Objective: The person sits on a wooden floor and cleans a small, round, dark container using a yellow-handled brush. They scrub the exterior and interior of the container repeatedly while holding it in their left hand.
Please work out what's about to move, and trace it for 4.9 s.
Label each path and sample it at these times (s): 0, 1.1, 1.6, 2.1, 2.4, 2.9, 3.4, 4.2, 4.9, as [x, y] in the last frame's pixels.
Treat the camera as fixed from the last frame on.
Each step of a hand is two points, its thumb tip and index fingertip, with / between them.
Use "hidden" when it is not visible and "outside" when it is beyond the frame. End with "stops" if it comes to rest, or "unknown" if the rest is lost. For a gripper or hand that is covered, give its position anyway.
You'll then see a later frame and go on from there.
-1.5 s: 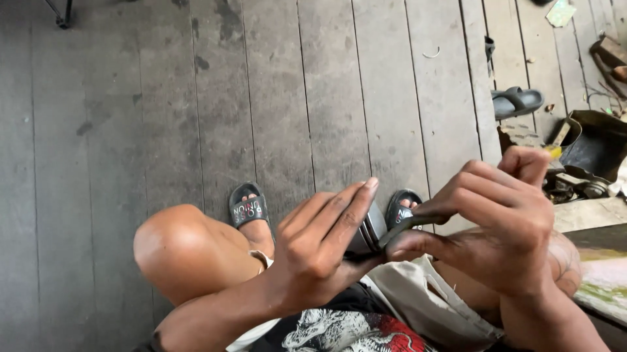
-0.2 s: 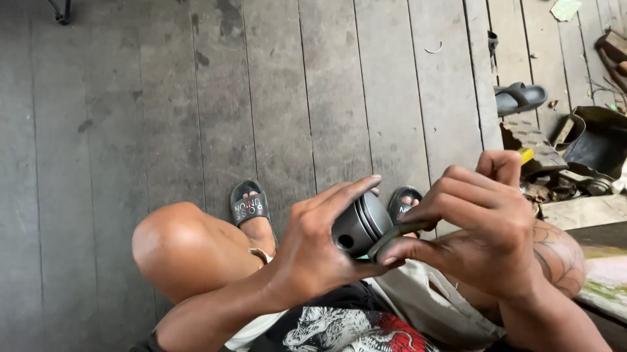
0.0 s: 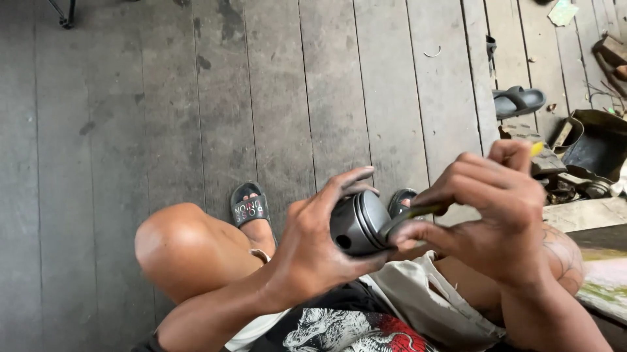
dark round grooved metal piston: [359, 224] [359, 226] [359, 225] [360, 221] [360, 223] [362, 239] [365, 248] [376, 263] [364, 245]
yellow-handled brush: [437, 207] [440, 214] [426, 230] [438, 210] [425, 230] [544, 140] [429, 193] [418, 163] [421, 222]
left hand: [394, 259]/[370, 169] [384, 256]/[373, 187] [372, 257]/[371, 187] [384, 253]/[370, 182] [378, 256]/[371, 185] [388, 271]/[375, 201] [390, 289]/[390, 211] [392, 297]/[400, 231] [397, 282]/[394, 197]
right hand: [385, 239]/[418, 217] [382, 241]/[427, 225] [368, 261]/[406, 242] [384, 241]/[417, 218] [370, 273]/[400, 246] [483, 152]/[501, 144] [427, 308]/[401, 172] [400, 228]/[399, 148] [386, 251]/[409, 238]

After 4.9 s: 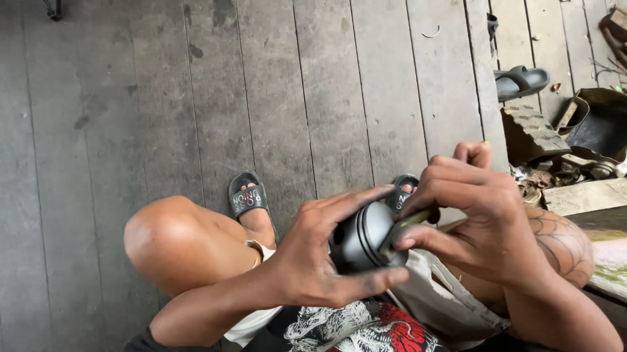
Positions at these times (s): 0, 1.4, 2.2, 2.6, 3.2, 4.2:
dark round grooved metal piston: [364, 240] [361, 220] [364, 218] [366, 217] [365, 217] [362, 221]
yellow-handled brush: [425, 214] [434, 203] [436, 205] [433, 209] [427, 222] [437, 212]
left hand: [399, 278]/[395, 188] [381, 242]/[376, 176] [387, 238]/[373, 175] [362, 213]/[370, 174] [362, 238]/[372, 173] [393, 239]/[370, 172]
right hand: [387, 244]/[412, 231] [383, 230]/[414, 211] [375, 233]/[401, 218] [376, 239]/[405, 217] [366, 251]/[402, 232] [377, 247]/[406, 225]

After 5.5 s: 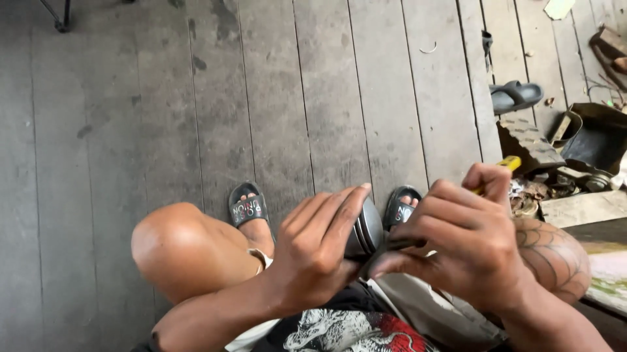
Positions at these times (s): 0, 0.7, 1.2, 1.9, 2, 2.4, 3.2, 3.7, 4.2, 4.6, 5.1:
dark round grooved metal piston: [362, 231] [363, 235] [364, 238] [364, 236] [366, 236] [365, 235] [367, 238] [365, 236] [371, 233] [370, 239] [371, 241]
yellow-handled brush: [423, 238] [438, 214] [425, 249] [437, 235] [429, 247] [434, 244] [436, 235] [434, 236] [431, 241] [427, 253] [437, 236]
left hand: [359, 250]/[365, 186] [402, 249]/[367, 188] [367, 261]/[373, 193] [393, 249]/[370, 190] [376, 259]/[374, 190] [373, 255]/[370, 190] [385, 253]/[373, 194] [381, 251]/[363, 192] [364, 220]/[368, 195] [368, 221]/[368, 201] [368, 217]/[370, 203]
right hand: [363, 266]/[395, 243] [386, 232]/[416, 218] [366, 279]/[395, 255] [381, 258]/[409, 246] [364, 265]/[400, 255] [370, 257]/[401, 253] [373, 258]/[401, 246] [376, 261]/[402, 243] [371, 258]/[403, 250] [363, 267]/[395, 257] [380, 260]/[413, 249]

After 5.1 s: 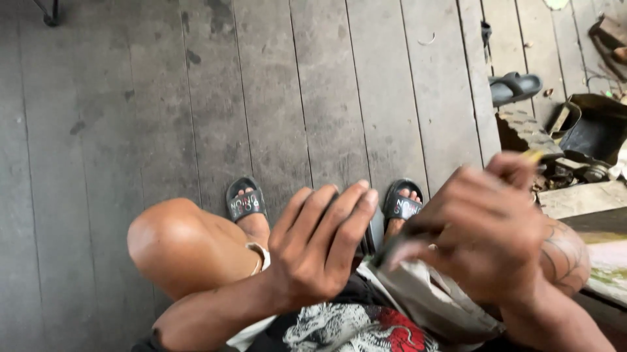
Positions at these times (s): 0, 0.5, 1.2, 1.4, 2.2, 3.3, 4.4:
yellow-handled brush: [436, 226] [424, 243] [433, 218] [434, 218] [427, 239] [436, 212] [440, 214]
left hand: [365, 207]/[368, 193] [365, 214]/[368, 193] [358, 205]/[367, 185] [361, 207]/[367, 185] [368, 226]/[370, 184] [391, 247]/[367, 182] [388, 254]/[372, 185]
right hand: [378, 250]/[411, 239] [364, 267]/[400, 247] [372, 249]/[405, 228] [373, 247]/[405, 228] [365, 254]/[395, 242] [379, 238]/[413, 219] [382, 244]/[416, 228]

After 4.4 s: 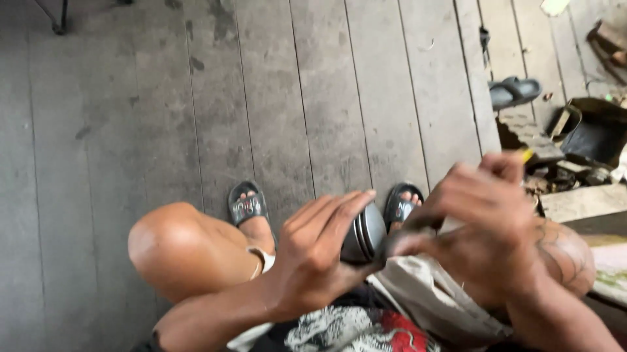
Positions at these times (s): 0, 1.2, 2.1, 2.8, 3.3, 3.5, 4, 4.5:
dark round grooved metal piston: [362, 233] [361, 234] [358, 229] [363, 242] [369, 256] [372, 258] [365, 264] [348, 247]
yellow-handled brush: [437, 218] [438, 217] [423, 223] [412, 177] [382, 189] [379, 181] [409, 149] [395, 182]
left hand: [387, 258]/[370, 190] [382, 259]/[369, 191] [383, 254]/[366, 184] [385, 271]/[379, 199] [394, 283]/[387, 217] [391, 280]/[389, 222] [388, 286]/[383, 224] [381, 280]/[369, 205]
right hand: [380, 247]/[414, 232] [382, 244]/[417, 228] [372, 252]/[397, 237] [400, 272]/[394, 152] [374, 301]/[361, 160] [368, 282]/[355, 157] [392, 208]/[385, 127] [395, 259]/[377, 183]

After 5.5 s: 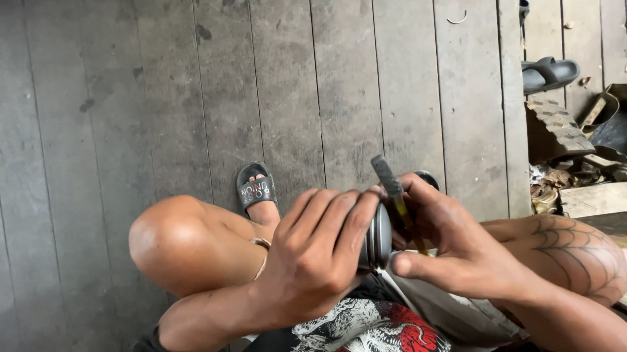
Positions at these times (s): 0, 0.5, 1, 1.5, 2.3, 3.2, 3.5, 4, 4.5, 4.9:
dark round grooved metal piston: [372, 236] [364, 235] [370, 229] [365, 220] [372, 219] [371, 226] [370, 223] [370, 227] stops
yellow-handled brush: [402, 207] [436, 218] [440, 198] [448, 208] [446, 234] [462, 222] [441, 244] [449, 231] [447, 233] [459, 228]
left hand: [370, 239]/[374, 190] [390, 236]/[366, 190] [389, 239]/[368, 181] [391, 229]/[361, 173] [361, 232]/[369, 175] [399, 244]/[369, 179] [368, 247]/[371, 178] [399, 248]/[368, 183] [405, 250]/[371, 182] [399, 251]/[374, 185]
right hand: [387, 260]/[370, 205] [408, 242]/[418, 240] [386, 234]/[426, 210] [390, 238]/[424, 217] [379, 253]/[412, 237] [392, 232]/[431, 228] [376, 265]/[402, 244] [388, 247]/[419, 241] [379, 255]/[413, 244] [386, 246]/[423, 232]

